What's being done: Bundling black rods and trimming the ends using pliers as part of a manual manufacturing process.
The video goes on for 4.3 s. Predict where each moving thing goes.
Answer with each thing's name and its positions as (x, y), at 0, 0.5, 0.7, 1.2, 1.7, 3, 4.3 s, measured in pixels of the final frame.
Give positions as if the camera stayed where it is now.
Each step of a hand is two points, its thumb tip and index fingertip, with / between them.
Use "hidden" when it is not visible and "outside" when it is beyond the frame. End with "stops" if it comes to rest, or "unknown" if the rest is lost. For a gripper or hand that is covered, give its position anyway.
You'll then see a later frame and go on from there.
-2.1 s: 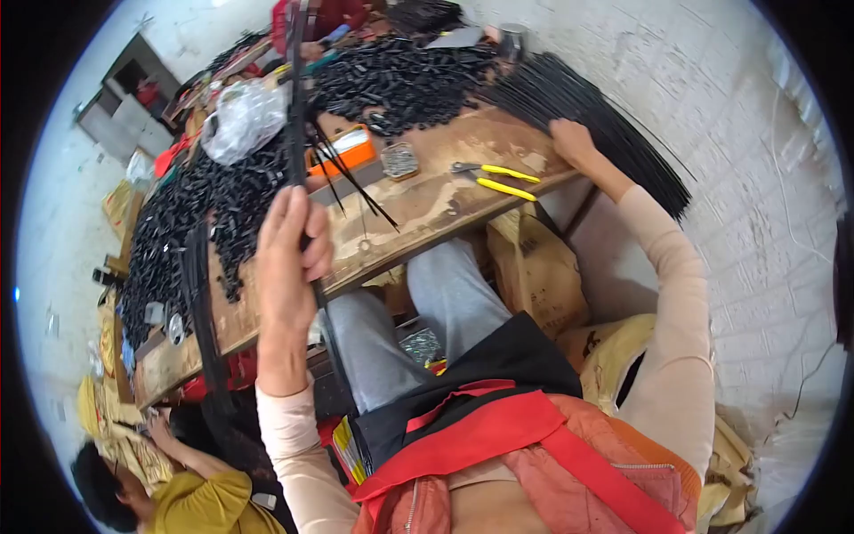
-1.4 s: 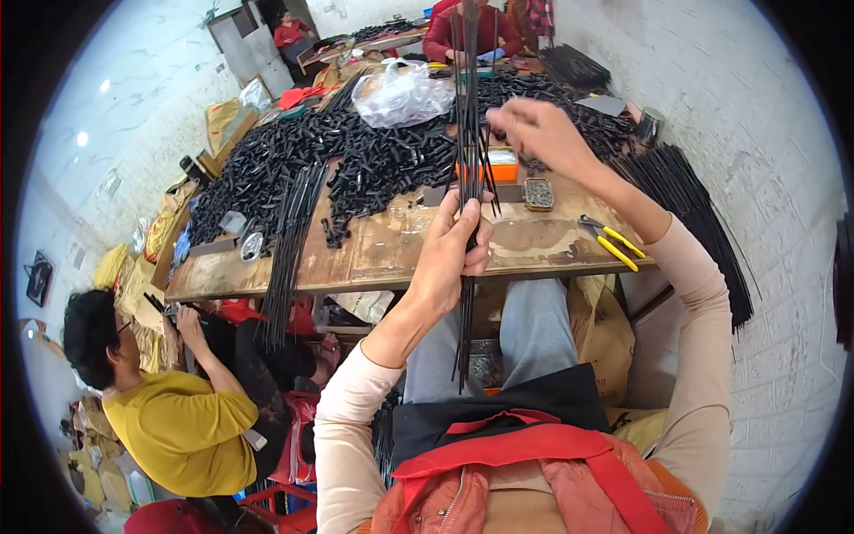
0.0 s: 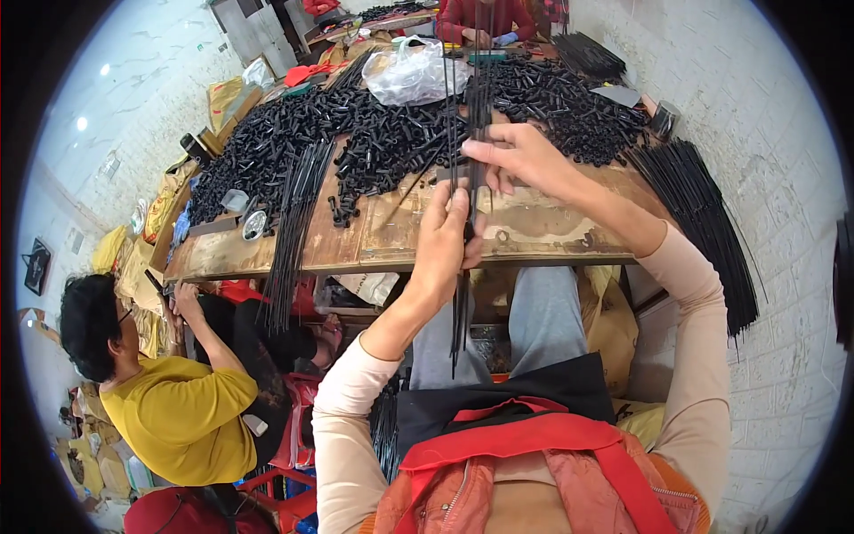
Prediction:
bundle of black umbrella ribs: (470, 180) (486, 199) (493, 215) (498, 219) (502, 226) (499, 206) (494, 210)
left hand: (461, 189)/(477, 193) (475, 196)/(506, 203) (488, 207)/(517, 212) (491, 200)/(512, 195) (497, 216)/(519, 215) (495, 221)/(503, 206) (499, 191)/(502, 177)
right hand: (473, 138)/(475, 158) (476, 70)/(449, 89) (477, 99)/(452, 108) (493, 109)/(457, 113) (498, 148)/(465, 148) (506, 251)/(494, 236) (551, 200)/(514, 173)

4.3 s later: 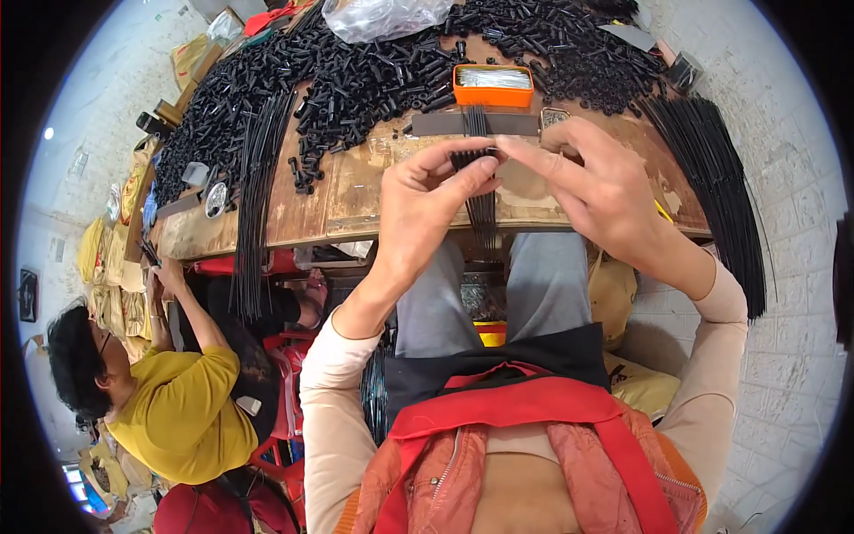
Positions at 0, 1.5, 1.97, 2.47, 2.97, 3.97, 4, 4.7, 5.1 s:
thin silver wire: (502, 148) (504, 158) (507, 225) (507, 267) (506, 296) (507, 291) (507, 291) (507, 280) (510, 281)
left hand: (487, 163)/(491, 141) (479, 169)/(488, 149) (482, 242)/(493, 182) (493, 235)/(515, 195) (470, 223)/(514, 195) (471, 235)/(511, 194) stops
right hand: (557, 176)/(507, 144) (559, 170)/(529, 148) (532, 101)/(526, 94) (501, 76)/(501, 74) (514, 121)/(501, 111) (497, 116)/(496, 111) (496, 116)/(495, 110) (506, 115)/(502, 108) (517, 117)/(503, 110)

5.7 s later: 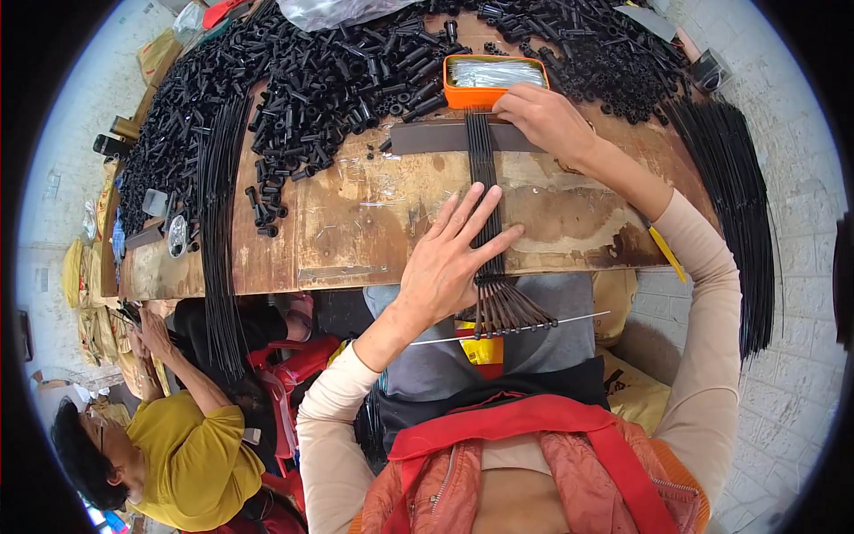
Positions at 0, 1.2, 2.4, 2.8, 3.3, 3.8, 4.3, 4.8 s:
bundle of black umbrella ribs: (487, 230) (488, 275) (487, 282) (487, 284) (488, 283) (488, 273) (516, 187) (528, 352)
thin silver wire: (511, 330) (501, 444) (471, 452) (479, 449) (482, 451) (490, 413) (508, 434) (533, 462)
thin silver wire: (486, 113) hidden (473, 126) (477, 125) (477, 124) (481, 127) hidden hidden
left hand: (474, 274)/(521, 228) (464, 278)/(517, 241) (464, 277)/(520, 242) (467, 279)/(519, 243) (464, 283)/(521, 243) (450, 287)/(491, 233) (476, 153)/(486, 155) (516, 270)/(514, 289)
right hand: (508, 117)/(501, 107) (508, 88)/(503, 80) (523, 125)/(500, 113) (513, 118)/(500, 111) (501, 119)/(492, 112) (516, 129)/(500, 105) (507, 273)/(486, 265) unknown

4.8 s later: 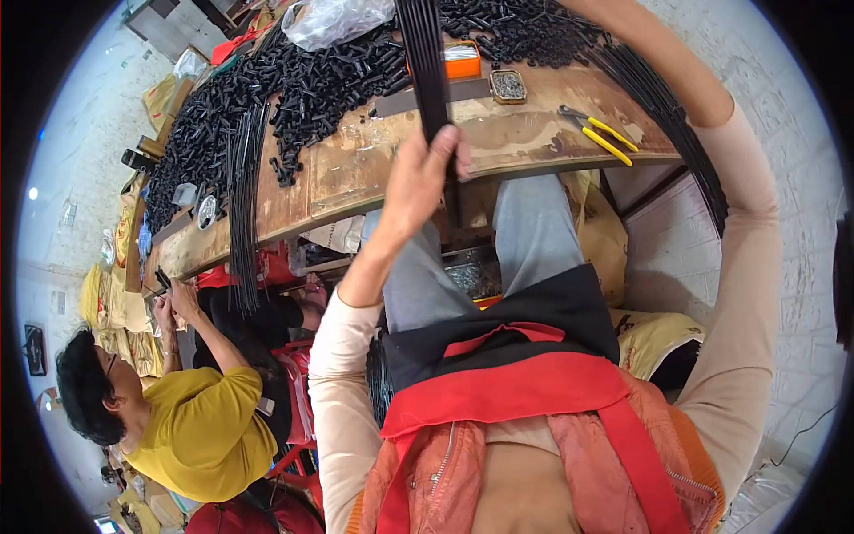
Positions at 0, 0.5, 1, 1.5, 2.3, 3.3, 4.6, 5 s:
bundle of black umbrella ribs: (434, 107) (516, 151) (471, 207) (455, 205) (455, 200) (512, 246) (466, 269) (466, 268)
thin silver wire: (505, 270) (531, 246) hidden hidden hidden hidden (432, 210) (436, 210)
black plastic umbrella runner: hidden hidden hidden hidden (286, 100) (503, 158) (369, 240) (375, 235)
left hand: (450, 129)/(457, 150) (464, 148)/(460, 102) (491, 283)/(488, 276) (405, 205)/(411, 208) (303, 104)/(300, 93) (535, 168)/(538, 150) (383, 213)/(392, 207) (393, 210)/(400, 201)
right hand: outside outside/(458, 37) (464, 207)/(464, 236) (441, 211)/(445, 210) (440, 206)/(444, 206) (464, 212)/(447, 218) (440, 241)/(438, 243) (441, 242)/(439, 246)

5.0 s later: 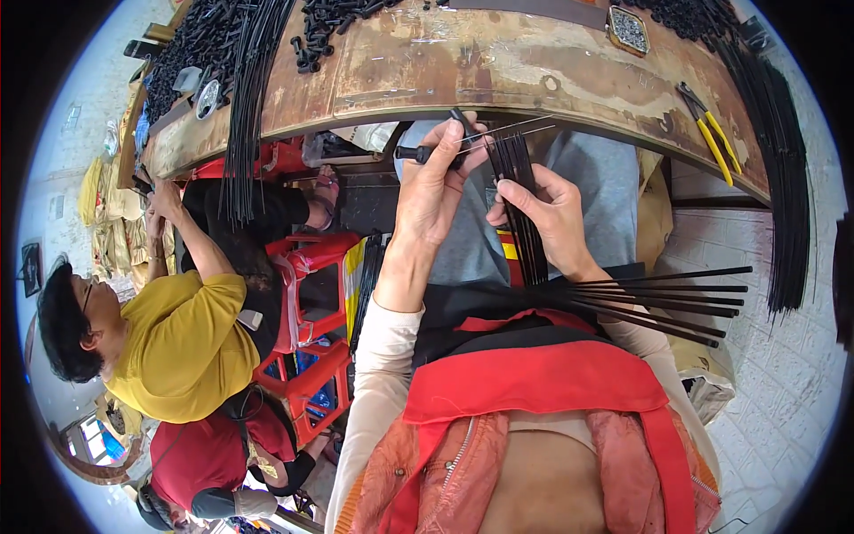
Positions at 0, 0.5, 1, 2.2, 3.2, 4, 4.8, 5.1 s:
black plastic umbrella runner: (419, 154) (420, 151) (425, 151) (430, 159) (439, 164) (450, 159) (441, 160) (449, 159)
slim black plastic notch piece: (463, 123) (465, 123) (470, 122) (474, 126) (479, 133) (484, 132) stops
left hand: (452, 127)/(462, 115) (460, 129)/(462, 112) (463, 127)/(472, 116) (476, 145)/(475, 120) (460, 141)/(478, 144) (484, 153)/(502, 142) (485, 155)/(480, 145) (482, 151)/(493, 140)
right hand: (505, 185)/(499, 187) (505, 181)/(502, 183) (505, 181)/(501, 180) (506, 174)/(498, 168) (512, 173)/(497, 166) (514, 177)/(506, 173) stops

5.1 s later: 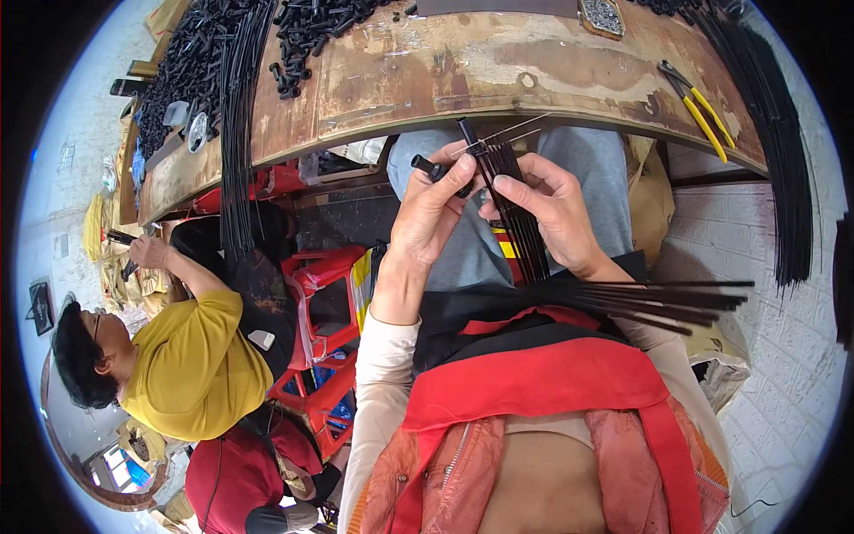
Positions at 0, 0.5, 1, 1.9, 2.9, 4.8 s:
black plastic umbrella runner: (434, 170) (435, 172) (431, 165) (459, 105) (451, 101) (458, 109)
left hand: (465, 158)/(475, 145) (467, 159)/(487, 147) (461, 146)/(473, 139) (461, 114)/(465, 97) (455, 111)/(455, 99) (471, 151)/(436, 91)
right hand: (503, 179)/(494, 176) (505, 180)/(486, 175) (509, 175)/(484, 159) stops

